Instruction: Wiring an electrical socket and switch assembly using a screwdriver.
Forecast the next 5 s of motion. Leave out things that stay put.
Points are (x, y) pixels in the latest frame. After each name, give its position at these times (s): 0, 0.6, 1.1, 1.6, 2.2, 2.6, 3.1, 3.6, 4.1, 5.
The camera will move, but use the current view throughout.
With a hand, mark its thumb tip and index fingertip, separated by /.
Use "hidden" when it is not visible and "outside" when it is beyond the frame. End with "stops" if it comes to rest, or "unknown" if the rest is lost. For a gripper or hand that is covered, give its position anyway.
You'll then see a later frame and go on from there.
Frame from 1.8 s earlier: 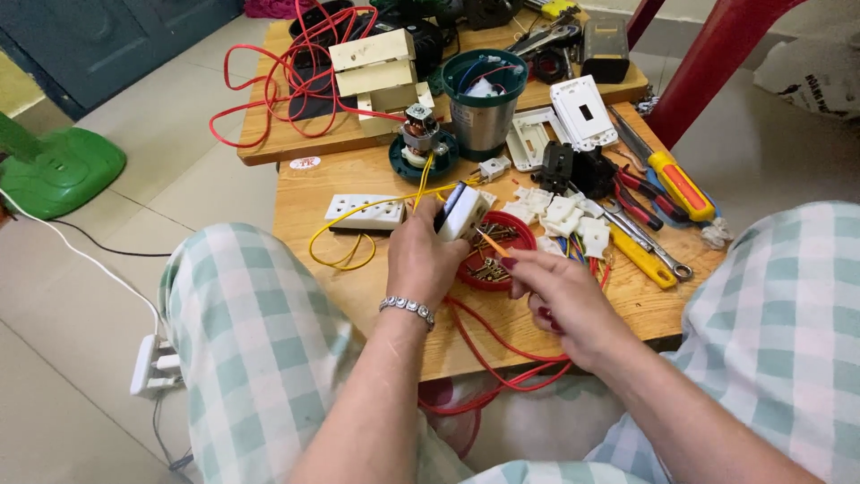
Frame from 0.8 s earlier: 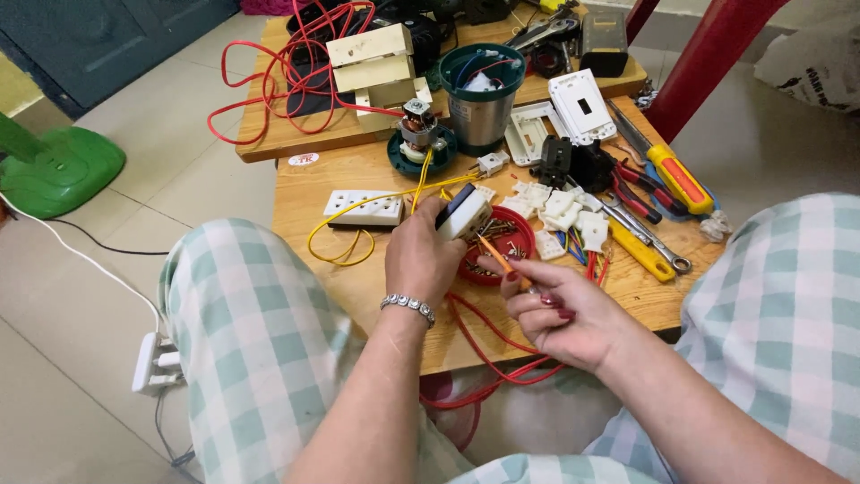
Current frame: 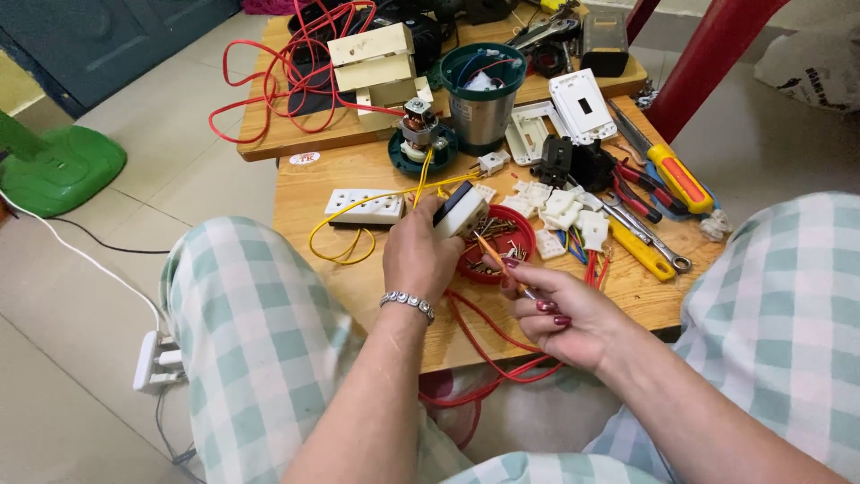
right hand: (507, 268)/(503, 267) (512, 257)/(503, 265) (510, 275)/(499, 253) (517, 280)/(497, 253) (511, 269)/(499, 249) (517, 270)/(512, 271) (509, 267)/(502, 261) (512, 264)/(501, 258) stops

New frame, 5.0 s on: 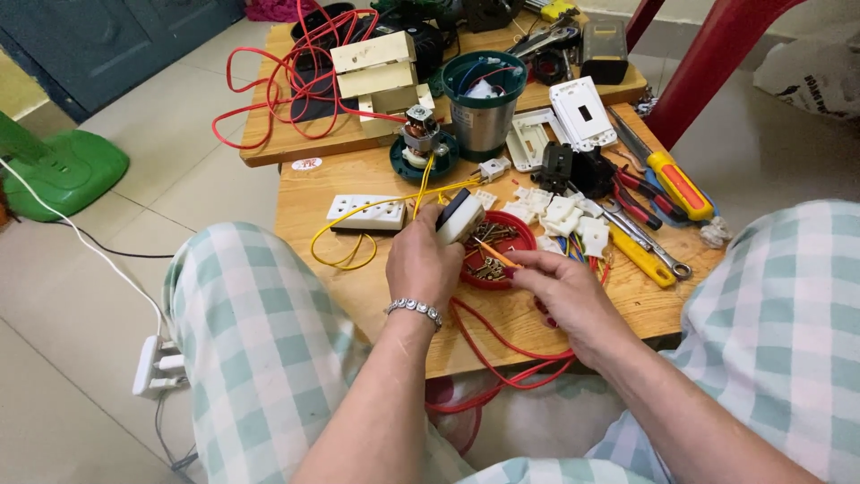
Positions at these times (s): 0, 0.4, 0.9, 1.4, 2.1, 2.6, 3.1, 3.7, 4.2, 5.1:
small orange screwdriver: (505, 261) (509, 260) (511, 264) (511, 259) (503, 263) (505, 257) (511, 262) (535, 236) (533, 240) (552, 240)
cream socket cover: (464, 219) (463, 219) (463, 217) (461, 218) (465, 218) (466, 218) (471, 217) (496, 227) (490, 229) (450, 210)
black socket base: (451, 208) (451, 208) (452, 207) (447, 208) (452, 207) (454, 207) (457, 206) (488, 213) (482, 214) (430, 205)
left hand: (450, 251)/(444, 212) (450, 250)/(443, 211) (450, 252)/(442, 211) (457, 246)/(443, 215) (454, 247)/(443, 210) (453, 248)/(445, 208) (456, 250)/(448, 211) (480, 257)/(477, 216) (468, 258)/(470, 220) (448, 242)/(427, 208)
right hand: (514, 279)/(507, 259) (517, 283)/(511, 260) (510, 282)/(509, 259) (517, 279)/(512, 256) (518, 276)/(501, 277) (520, 273)/(506, 268) (515, 280)/(507, 260) (510, 253)/(510, 255) (506, 258)/(508, 254) (530, 259)/(534, 254)

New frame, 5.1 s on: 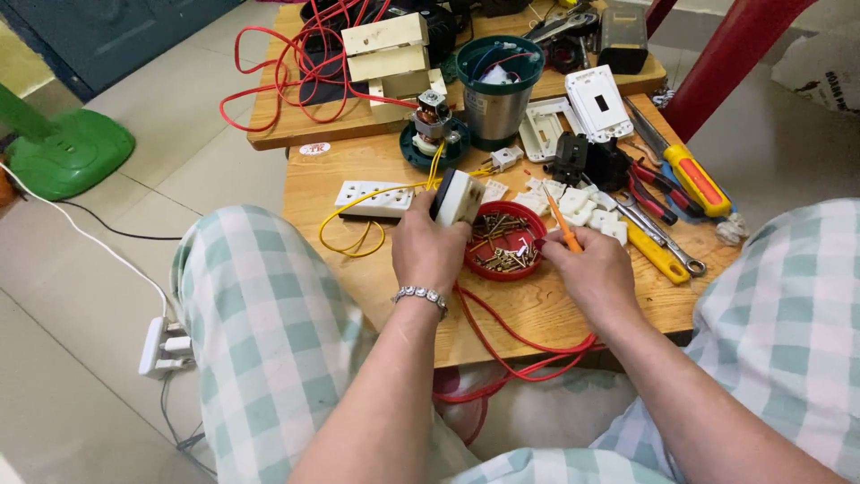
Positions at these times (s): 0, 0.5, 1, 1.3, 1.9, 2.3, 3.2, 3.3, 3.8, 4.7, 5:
small orange screwdriver: (566, 231) (553, 234) (572, 228) (572, 228) (555, 233) (547, 231) (534, 226) (549, 221) (654, 211) (681, 220) (672, 222)
cream socket cover: (462, 199) (451, 199) (447, 205) (446, 208) (451, 202) (480, 205) (507, 203) (524, 194) (601, 200) (634, 205) (627, 208)
black socket base: (442, 194) (432, 193) (433, 194) (432, 197) (444, 197) (452, 197) (481, 214) (470, 210) (462, 200) (462, 206) (461, 208)
left hand: (460, 231)/(439, 196) (449, 230)/(428, 195) (437, 235)/(426, 198) (433, 236)/(425, 193) (456, 187)/(421, 190) (491, 200)/(446, 194) (477, 189)/(464, 177) (459, 190)/(454, 181) (441, 191)/(438, 180) (439, 199)/(444, 190) (439, 202)/(442, 192)
right hand: (543, 250)/(547, 245) (535, 251)/(539, 251) (557, 243)/(555, 240) (554, 244)/(552, 237) (538, 250)/(532, 237) (517, 229)/(520, 219) (511, 238)/(521, 228) (523, 227)/(533, 218) (615, 210)/(652, 206) (651, 224)/(669, 218) (641, 231)/(663, 217)

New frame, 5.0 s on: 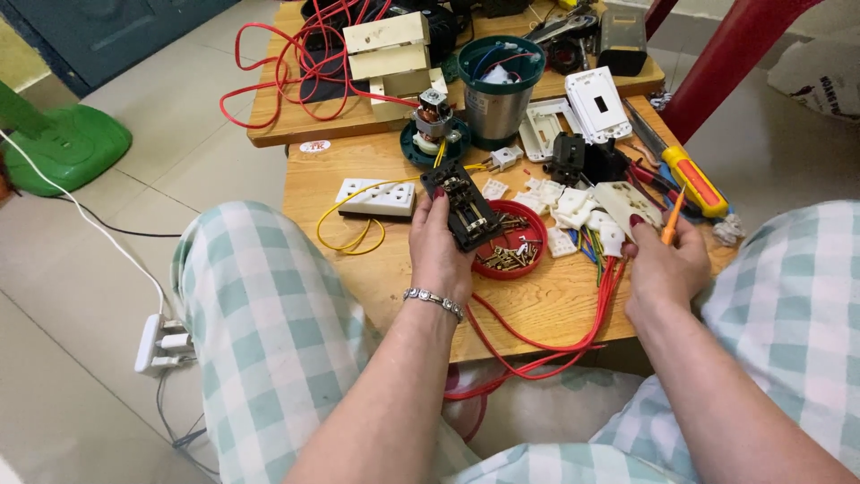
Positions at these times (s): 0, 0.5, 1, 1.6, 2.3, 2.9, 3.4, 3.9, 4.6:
small orange screwdriver: (672, 222) (598, 196) (516, 220) (522, 231) (526, 237) (522, 239) (524, 237) (526, 235) (530, 225)
black socket base: (462, 204) (464, 205) (467, 198) (479, 191) (489, 195) (488, 197) (481, 198) (480, 198) (478, 207)
left hand: (441, 199)/(443, 188) (443, 195)/(441, 187) (451, 184)/(447, 168) (459, 193)/(468, 172) (471, 197)/(480, 180) (470, 203)/(474, 188) (467, 198)/(470, 182) (466, 200)/(470, 185) (491, 197)/(480, 179)
right hand: (640, 230)/(662, 217) (594, 207)/(595, 185) (538, 243)/(521, 221) (539, 240)/(523, 227) (540, 247)/(524, 237) (544, 253)/(529, 248) (543, 262)/(532, 233) (545, 261)/(533, 232) (560, 244)/(541, 221)

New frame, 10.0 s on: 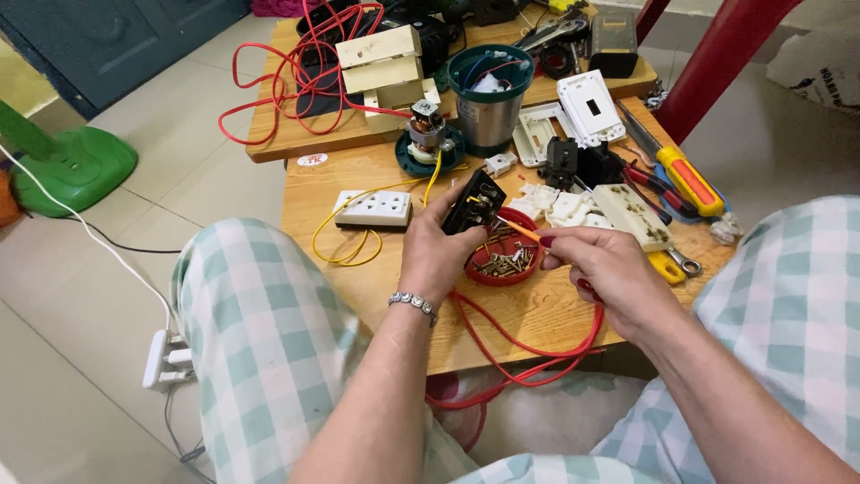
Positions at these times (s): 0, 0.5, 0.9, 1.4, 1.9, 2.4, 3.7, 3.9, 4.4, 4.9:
small orange screwdriver: (529, 234) (532, 235) (531, 233) (528, 231) (528, 240) (548, 228) (558, 224) (558, 226) (573, 213) (581, 210)
black socket base: (474, 204) (475, 204) (480, 207) (475, 206) (473, 205) (473, 205) (498, 215) stops
left hand: (479, 235)/(466, 189) (481, 237)/(471, 188) (481, 238)/(473, 189) (480, 235)/(468, 190) (479, 235)/(466, 187) (480, 234)/(464, 190) (511, 243)/(494, 198) (509, 244)/(496, 198) (503, 234)/(484, 194) (506, 238)/(490, 197)
right hand: (551, 249)/(538, 233) (551, 246)/(539, 234) (550, 245)/(538, 231) (552, 242)/(538, 230) (548, 248)/(535, 233) (557, 236)/(543, 222) (523, 239)/(526, 221) (523, 239)/(526, 229) (539, 224)/(541, 228) (548, 218)/(543, 215)

